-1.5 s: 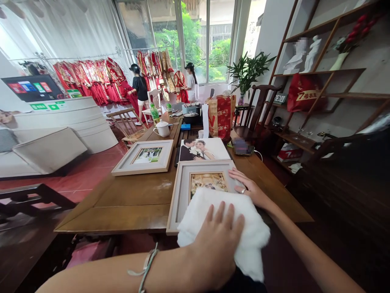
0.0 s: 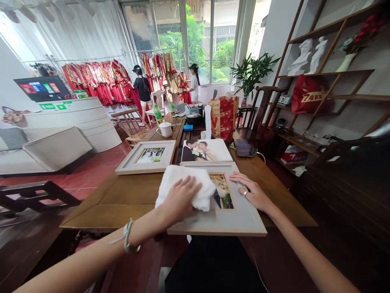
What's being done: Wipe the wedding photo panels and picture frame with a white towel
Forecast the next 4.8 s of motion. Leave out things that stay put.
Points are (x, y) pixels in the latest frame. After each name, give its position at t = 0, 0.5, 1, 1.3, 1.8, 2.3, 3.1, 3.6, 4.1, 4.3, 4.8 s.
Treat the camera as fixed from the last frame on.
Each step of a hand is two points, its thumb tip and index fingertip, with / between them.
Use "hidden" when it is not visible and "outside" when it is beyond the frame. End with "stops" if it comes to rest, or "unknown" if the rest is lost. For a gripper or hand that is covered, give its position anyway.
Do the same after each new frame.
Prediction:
white folded towel: (185, 187) (185, 220) (189, 166) (187, 184) (194, 187) (189, 210) (202, 187) (200, 187) (237, 233) (233, 233) (213, 167)
left hand: (187, 203)/(201, 186) (180, 237)/(198, 212) (190, 177)/(197, 162) (188, 197)/(195, 188) (196, 203)/(201, 179) (187, 231)/(194, 205) (206, 206)/(216, 181) (209, 203)/(210, 177) (241, 273)/(256, 224) (239, 263)/(248, 224) (218, 179)/(229, 167)

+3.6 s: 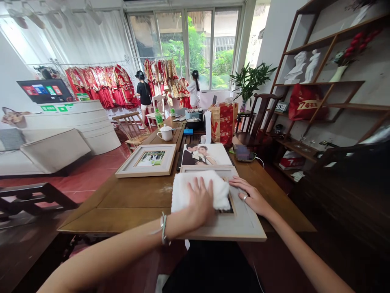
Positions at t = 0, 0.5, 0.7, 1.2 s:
white folded towel: (200, 191) (238, 238) (233, 238) (214, 172)
left hand: (209, 208)/(210, 181) (241, 279)/(256, 229) (239, 269)/(248, 229) (218, 183)/(229, 172)

